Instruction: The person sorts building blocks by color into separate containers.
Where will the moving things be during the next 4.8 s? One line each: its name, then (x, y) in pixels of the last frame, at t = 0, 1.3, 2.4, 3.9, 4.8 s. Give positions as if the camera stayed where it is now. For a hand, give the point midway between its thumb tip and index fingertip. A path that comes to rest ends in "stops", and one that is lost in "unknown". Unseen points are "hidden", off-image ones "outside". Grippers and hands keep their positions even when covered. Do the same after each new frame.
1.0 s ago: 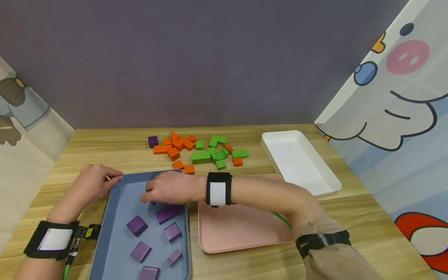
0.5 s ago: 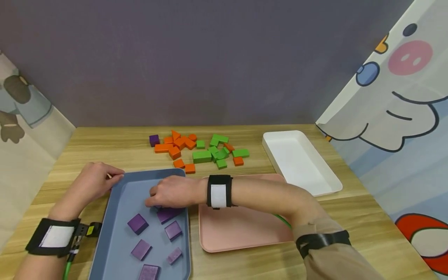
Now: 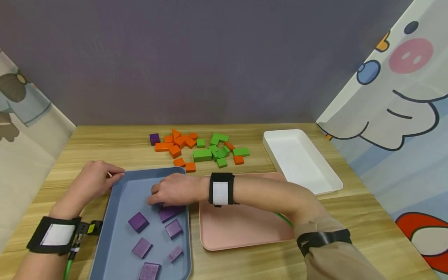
small purple block: (160, 205) (158, 190) stops
purple cube: (155, 138) (155, 138) (154, 135) (136, 170) (139, 198)
left hand: (124, 176) (123, 168) stops
right hand: (155, 207) (153, 137) (154, 138) (132, 173) (136, 203)

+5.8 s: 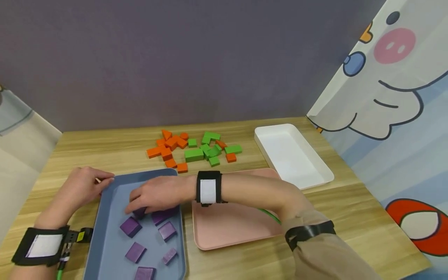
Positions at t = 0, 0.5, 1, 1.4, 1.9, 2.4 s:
pink tray: (239, 208) (239, 208) (239, 208) (241, 205) (229, 207) (217, 210)
left hand: (113, 180) (112, 181) (109, 179) (114, 175) (123, 167) (145, 146)
right hand: (135, 217) (187, 205) (283, 184) (287, 194) (277, 193) (265, 194)

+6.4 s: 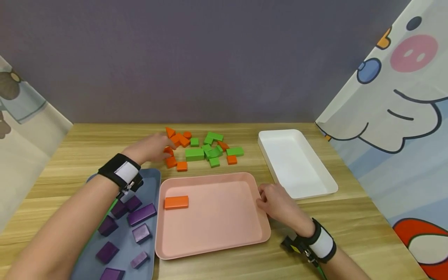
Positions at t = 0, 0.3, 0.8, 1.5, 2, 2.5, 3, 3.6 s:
orange cube: (168, 151) (169, 151) (165, 153) (191, 167) (201, 201) (200, 207) stops
left hand: (174, 154) (173, 155) (168, 151) (194, 171) (201, 205) (193, 207) (202, 208) (184, 166)

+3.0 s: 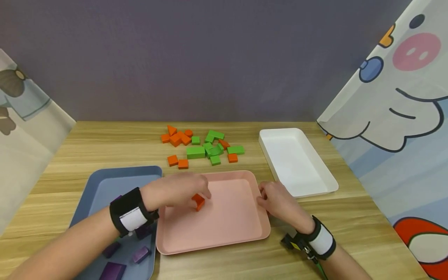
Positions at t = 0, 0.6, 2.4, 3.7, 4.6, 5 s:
flat orange square block: (173, 160) hidden (178, 182) (174, 229) stops
left hand: (202, 205) (185, 164) (179, 188) (171, 233) (189, 169) (187, 169)

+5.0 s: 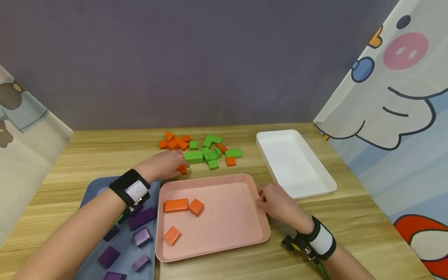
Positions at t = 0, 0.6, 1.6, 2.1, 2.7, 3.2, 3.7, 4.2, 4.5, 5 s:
flat orange square block: (182, 170) (180, 169) (199, 219) (199, 233) (197, 234) stops
left hand: (185, 174) (182, 173) (201, 225) (194, 233) (191, 234) (196, 199) (174, 146) (164, 140) (164, 149) (155, 150)

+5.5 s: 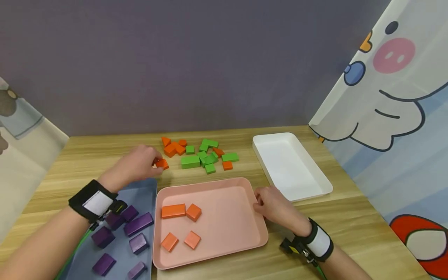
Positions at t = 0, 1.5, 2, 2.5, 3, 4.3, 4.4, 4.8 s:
flat orange square block: (162, 164) (209, 246) stops
orange cube: (170, 150) (170, 150) (170, 150) (172, 150) (173, 150) (196, 164) (203, 173) (218, 215)
left hand: (162, 171) (208, 249) (208, 219) (188, 166) (178, 152) (196, 168) (204, 177) (218, 217)

